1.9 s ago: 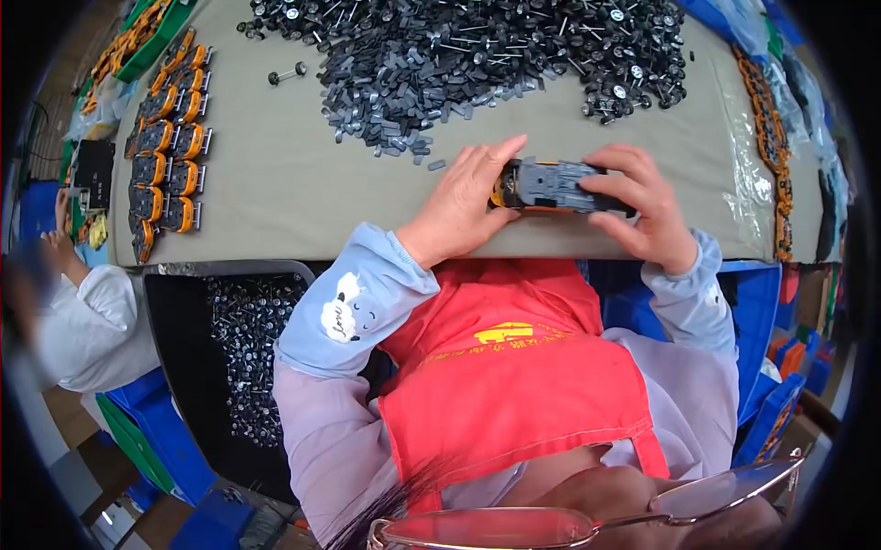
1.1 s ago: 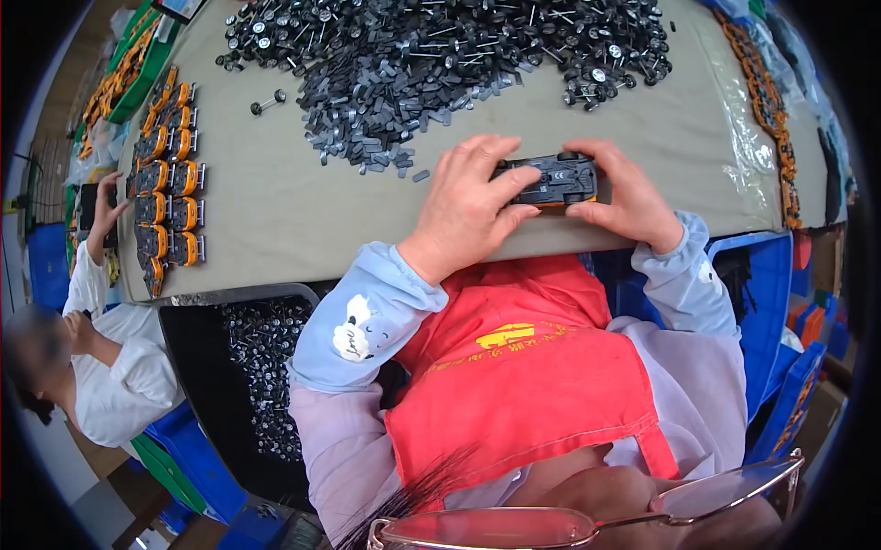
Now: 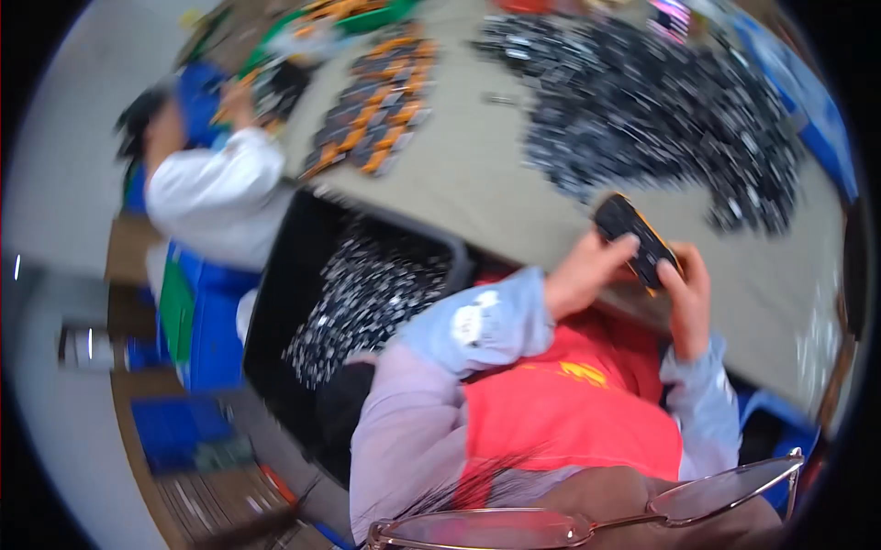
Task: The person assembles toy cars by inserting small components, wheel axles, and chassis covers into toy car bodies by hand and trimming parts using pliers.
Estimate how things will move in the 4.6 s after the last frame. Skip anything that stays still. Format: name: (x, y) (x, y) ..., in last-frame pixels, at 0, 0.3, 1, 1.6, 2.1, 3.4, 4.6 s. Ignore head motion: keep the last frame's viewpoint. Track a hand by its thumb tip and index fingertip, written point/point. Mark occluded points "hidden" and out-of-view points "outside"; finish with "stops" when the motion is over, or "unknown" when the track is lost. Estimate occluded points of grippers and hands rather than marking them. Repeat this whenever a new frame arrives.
orange toy car body: (636, 242) (493, 190) (325, 183) (320, 164) (384, 158) stops
black chassis cover: (635, 242) (491, 189) (323, 180) hidden hidden hidden hidden
orange toy car body: hidden hidden hidden hidden hidden (843, 280) (827, 304)
left hand: (631, 240)/(635, 225) (487, 181)/(500, 174) (317, 178)/(325, 177) (313, 155)/(322, 165) (372, 144)/(360, 130) (652, 302)/(666, 297) (686, 313)/(704, 309)
right hand: (660, 265)/(661, 251) (646, 264)/(642, 250) (596, 280)/(600, 274) (590, 312)/(588, 282) (740, 337)/(758, 309) unknown

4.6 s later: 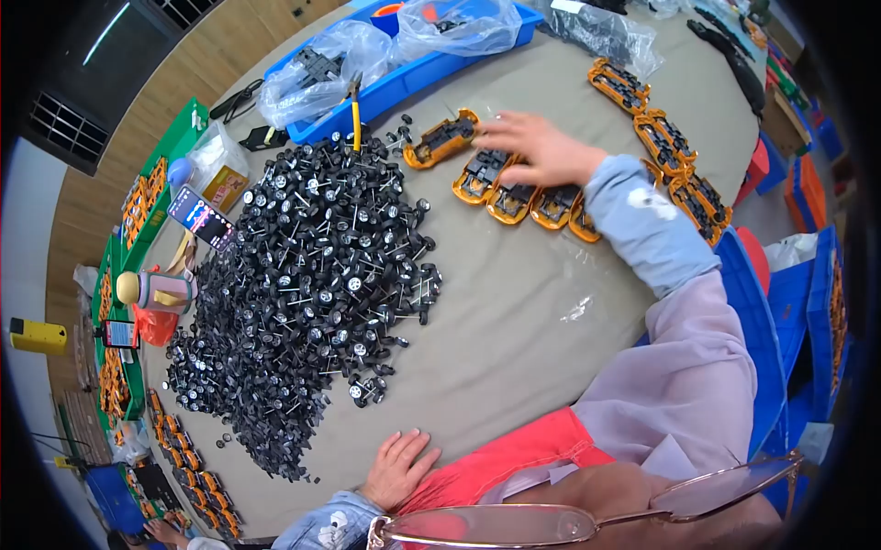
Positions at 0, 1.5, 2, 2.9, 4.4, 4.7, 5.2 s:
orange toy car body: (442, 140) (436, 187) (448, 183) stops
orange toy car body: (483, 170) (472, 233) (480, 216) stops
orange toy car body: (516, 197) (482, 266) stops
orange toy car body: (555, 203) (487, 313) stops
orange toy car body: (586, 220) (553, 332) (559, 334) (525, 378) (500, 388) stops
orange toy car body: (647, 173) (647, 173) (631, 250) (536, 319) stops
orange toy car body: (706, 201) (706, 201) (706, 201) (706, 201) (666, 210) (664, 214) (576, 338)
orange toy car body: (692, 212) (692, 212) (692, 212) (692, 212) (652, 249) (653, 249) (610, 397)
left hand: (426, 471)/(437, 452) (436, 469)/(438, 452) (548, 415)/(559, 382) (507, 423)/(525, 407) (543, 463)/(553, 461) (523, 466)/(532, 464) (500, 497)/(506, 495)
right hand: (509, 176)/(488, 139) (462, 209)/(457, 180) (618, 234)/(621, 220) (629, 337)/(643, 310) (692, 224)/(697, 224) (691, 222)/(696, 225) (628, 336)/(624, 323)

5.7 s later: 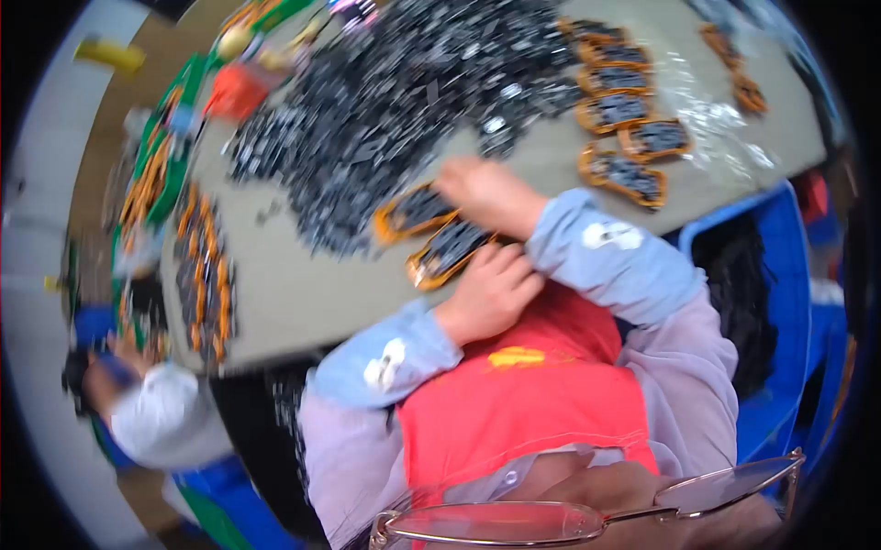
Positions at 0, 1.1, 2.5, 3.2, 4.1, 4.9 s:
orange toy car body: (417, 212) (398, 180) stops
orange toy car body: (449, 252) (445, 244) (399, 228) stops
orange toy car body: hidden (757, 99) (506, 177) (499, 188) (499, 188) (506, 170)
orange toy car body: hidden (746, 89) (514, 222) (515, 227) (515, 227) (528, 210)
orange toy car body: (730, 43) (730, 43) hidden (729, 42) (737, 68) (682, 131)
orange toy car body: (721, 45) (721, 45) hidden (721, 45) (721, 66) (664, 171)
left hand: (528, 293)/(537, 278) (499, 294)/(511, 286) (501, 295)/(520, 284) (527, 297)/(535, 267) (503, 310)/(513, 288) (537, 233)/(545, 188)
right hand: (452, 193)/(452, 187) (747, 119)/(753, 109) (585, 213)/(569, 203) (746, 77)/(740, 59) (741, 93)/(741, 84) (725, 180)/(720, 177)

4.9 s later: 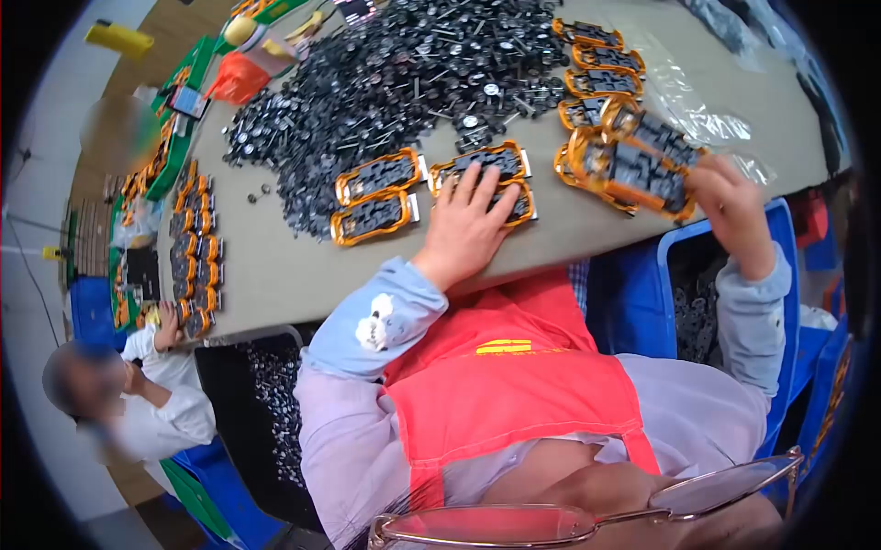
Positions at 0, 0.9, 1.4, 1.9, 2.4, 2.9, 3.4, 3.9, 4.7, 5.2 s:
orange toy car body: (373, 217) (373, 217) (382, 195) (393, 191) stops
orange toy car body: (496, 206) (519, 198) stops
orange toy car body: (654, 133) (322, 242) stops
orange toy car body: (629, 173) (323, 287) (347, 279) (387, 251) (396, 232) (397, 238) (399, 253) (406, 262) (406, 267) (411, 273)
small gray plastic piece: hidden hidden hidden hidden hidden (280, 279) (302, 289) (327, 301) (357, 296) (386, 287)
left hand: (505, 230)/(514, 186) (294, 305)/(306, 297) (315, 293)/(325, 296) (288, 269)/(291, 271) (277, 221)/(288, 205) (266, 276)/(265, 271) (280, 281)/(279, 278) (317, 303)/(318, 300) (341, 303)/(349, 293) (368, 310)/(380, 295)
right hand: (700, 187)/(694, 183) (362, 265)/(340, 263) (409, 209)/(374, 208) (413, 265)/(383, 244) (414, 251)/(393, 222) (419, 254)/(395, 228) (418, 266)/(394, 243) (426, 275)/(398, 255) (426, 276)/(396, 262) (425, 280)/(396, 269)

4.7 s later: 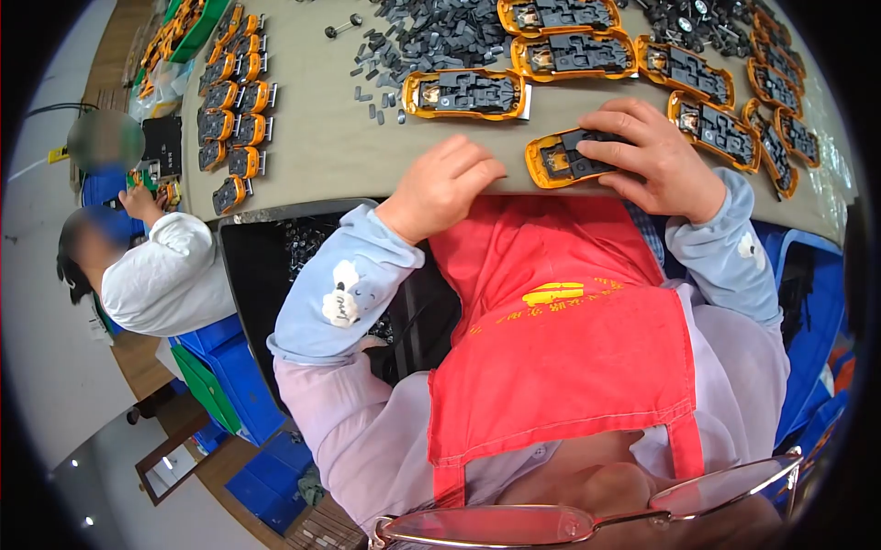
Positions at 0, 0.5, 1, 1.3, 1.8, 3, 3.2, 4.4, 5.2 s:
orange toy car body: (581, 155) (577, 164) (592, 136) (590, 135) (590, 135) (594, 132) (593, 134) (580, 136) (594, 135)
axle with two black wheels: (343, 26) (343, 26) (343, 26) hidden hidden (555, 142) (555, 144) (557, 136) (557, 136)
axle with two black wheels: hidden hidden hidden hidden outside (631, 128) (628, 128) (629, 136) (629, 136)
small gray plastic piece: (501, 176) (544, 173) hidden hidden hidden hidden hidden hidden hidden
left hand: (476, 181)/(495, 170) (515, 198)/(538, 183) (426, 110)/(429, 96) (363, 19)/(330, 27) (367, 10)/(338, 16) (561, 171)/(562, 106) (560, 172)/(564, 109) (545, 166)/(544, 101) (633, 211)/(648, 189)
right hand: (612, 177)/(589, 147) (610, 181)/(587, 156) (626, 159)/(602, 123) (658, 42)/(651, 28) outside (645, 159)/(646, 142) (644, 160)/(641, 137) (763, 250)/(762, 251) (736, 257)/(749, 254)

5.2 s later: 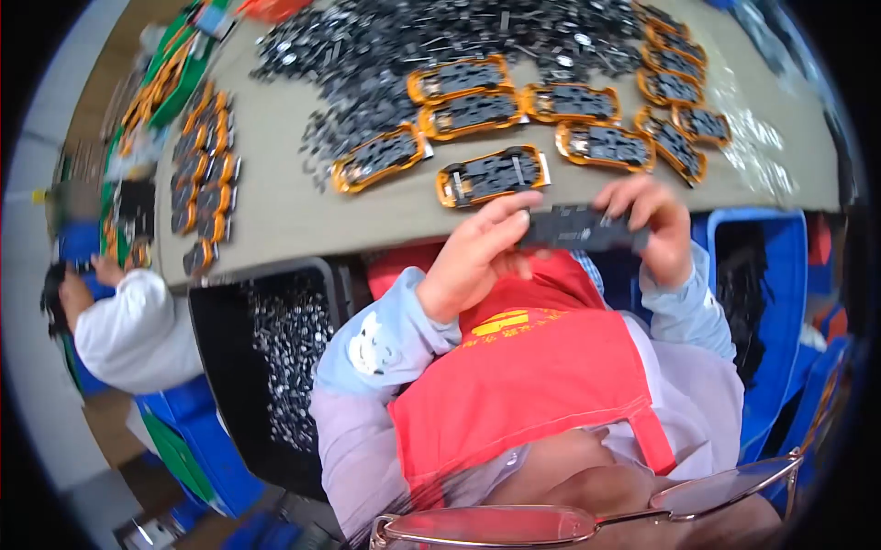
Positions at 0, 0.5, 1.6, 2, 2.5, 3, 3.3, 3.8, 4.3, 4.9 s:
orange toy car body: (379, 158) (379, 158) (379, 158) (379, 158) (379, 158) (379, 158) (379, 158) (379, 158) (380, 171) (440, 186)
orange toy car body: (491, 176) (491, 176) (486, 177) (501, 176) (499, 174) (381, 224) (200, 267) (188, 189) stops
black chassis cover: (581, 228) (545, 213) (479, 171) (500, 171) (499, 170) (374, 229) (192, 271) (182, 190) stops
left hand: (516, 224)/(532, 206) (482, 232)/(471, 195) (468, 209)/(451, 153) (489, 201)/(492, 172) (476, 205)/(481, 174) (373, 228)/(382, 208) (193, 261)/(199, 247) (190, 190)/(195, 200) (308, 199)/(306, 196) (314, 191)/(324, 184)
right hand: (627, 237)/(637, 229) (575, 239)/(577, 204) (527, 195)/(506, 132) (532, 194)/(512, 143) (510, 168)/(504, 152) (432, 226)/(414, 193) (453, 210)/(441, 200) (452, 204)/(444, 202) (403, 185)/(366, 163) (465, 204)/(430, 175)

